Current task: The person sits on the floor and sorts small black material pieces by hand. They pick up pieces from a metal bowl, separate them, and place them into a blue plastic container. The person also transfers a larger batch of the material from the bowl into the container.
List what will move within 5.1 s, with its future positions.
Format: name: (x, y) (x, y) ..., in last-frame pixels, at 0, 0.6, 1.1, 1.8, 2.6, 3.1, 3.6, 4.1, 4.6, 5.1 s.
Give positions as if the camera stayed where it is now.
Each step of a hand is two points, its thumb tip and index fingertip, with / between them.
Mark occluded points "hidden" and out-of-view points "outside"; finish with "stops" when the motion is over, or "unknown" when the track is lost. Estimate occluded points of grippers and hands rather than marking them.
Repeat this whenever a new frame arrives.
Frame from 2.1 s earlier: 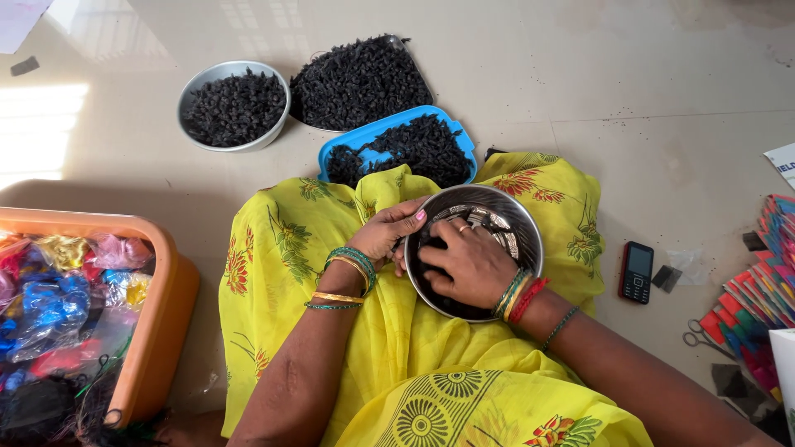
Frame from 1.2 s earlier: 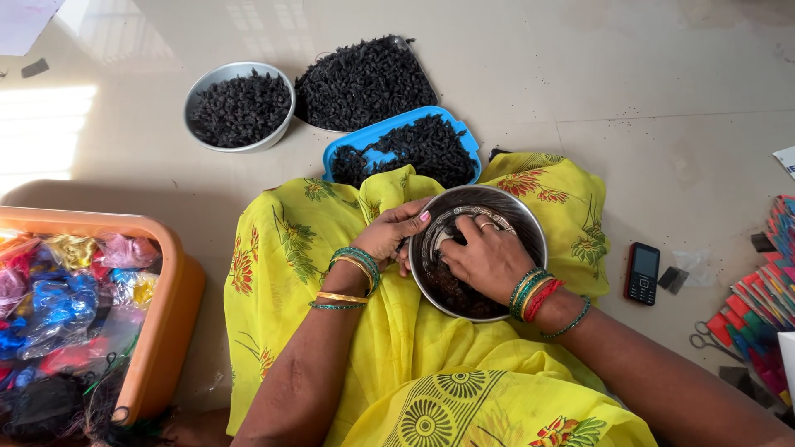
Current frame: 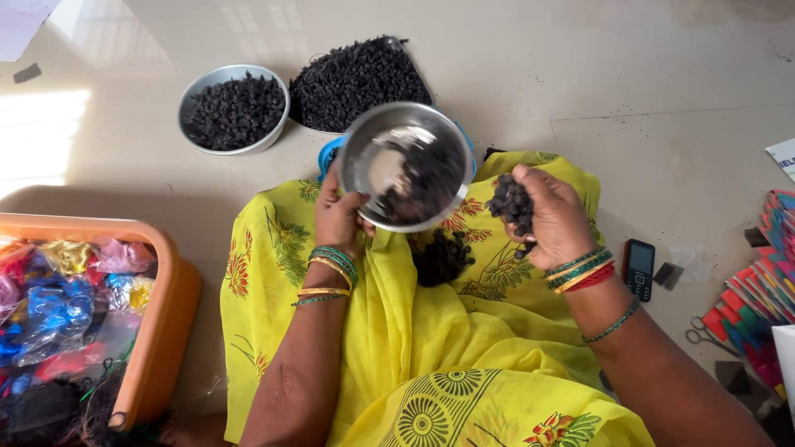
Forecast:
shiny steel bowl: (405, 166) (412, 174) (459, 238) (473, 251) (474, 249) (473, 251) (474, 253) (466, 253) (387, 163) (433, 199)
handful of small black pieces: (511, 205) (430, 262) hidden hidden hidden hidden hidden hidden hidden hidden
left hand: (365, 198)/(354, 159) (370, 201)/(358, 157) (413, 235)/(423, 189) (418, 212)/(433, 201) (421, 210)/(435, 198) (420, 211)/(434, 200) (421, 213)/(435, 201) (426, 237)/(438, 198) (354, 195)/(334, 155) (384, 213)/(379, 165)
right hand: (519, 171)/(510, 188) (446, 284)/(451, 265) (467, 271)/(462, 203) (432, 244)/(431, 220) (439, 302)/(418, 237) (438, 288)/(423, 268) (438, 280)/(425, 264) (457, 213)/(467, 204) (473, 209)/(479, 213) (470, 240)/(456, 198)

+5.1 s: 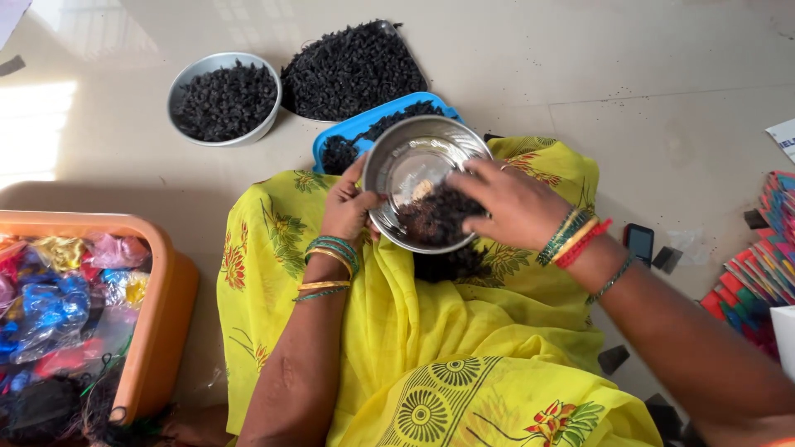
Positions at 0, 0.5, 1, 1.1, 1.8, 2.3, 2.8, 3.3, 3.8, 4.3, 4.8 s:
shiny steel bowl: (429, 184) (442, 211) (445, 214) (445, 215) (448, 216) (447, 217) (424, 183) (418, 173) (434, 195) (432, 191) (440, 199)
left hand: (379, 199)/(373, 150) (396, 212)/(403, 166) (400, 214)/(407, 168) (400, 214)/(407, 168) (398, 215)/(407, 170) (399, 214)/(406, 171) (377, 196)/(373, 152) (373, 194)/(366, 148) (387, 202)/(386, 159) (385, 200)/(382, 156) (391, 206)/(392, 162)
right hand: (467, 225)/(452, 181) (485, 247)/(446, 203) (477, 240)/(456, 213) (477, 242)/(458, 217) (458, 272)/(410, 240) (455, 247)/(443, 243) (487, 196)/(482, 191) (453, 251)/(442, 239) (451, 263)/(445, 245) (457, 238)/(452, 230) (445, 220)/(433, 204)

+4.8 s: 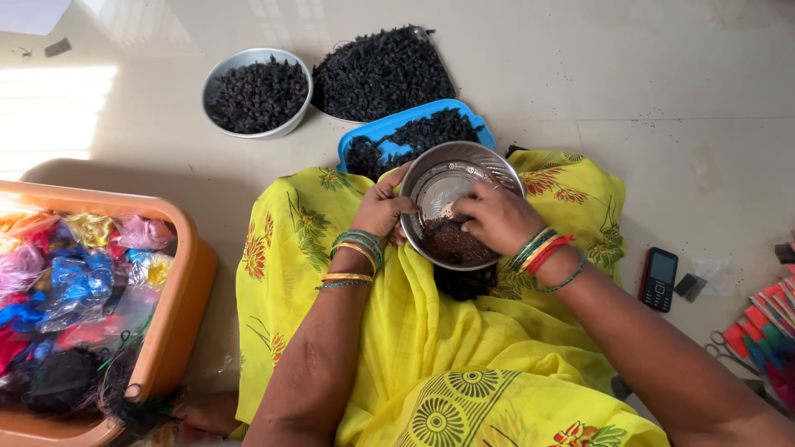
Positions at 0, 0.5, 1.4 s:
right hand: (466, 228)/(455, 211) (463, 232)/(457, 221) (436, 242)/(436, 235)

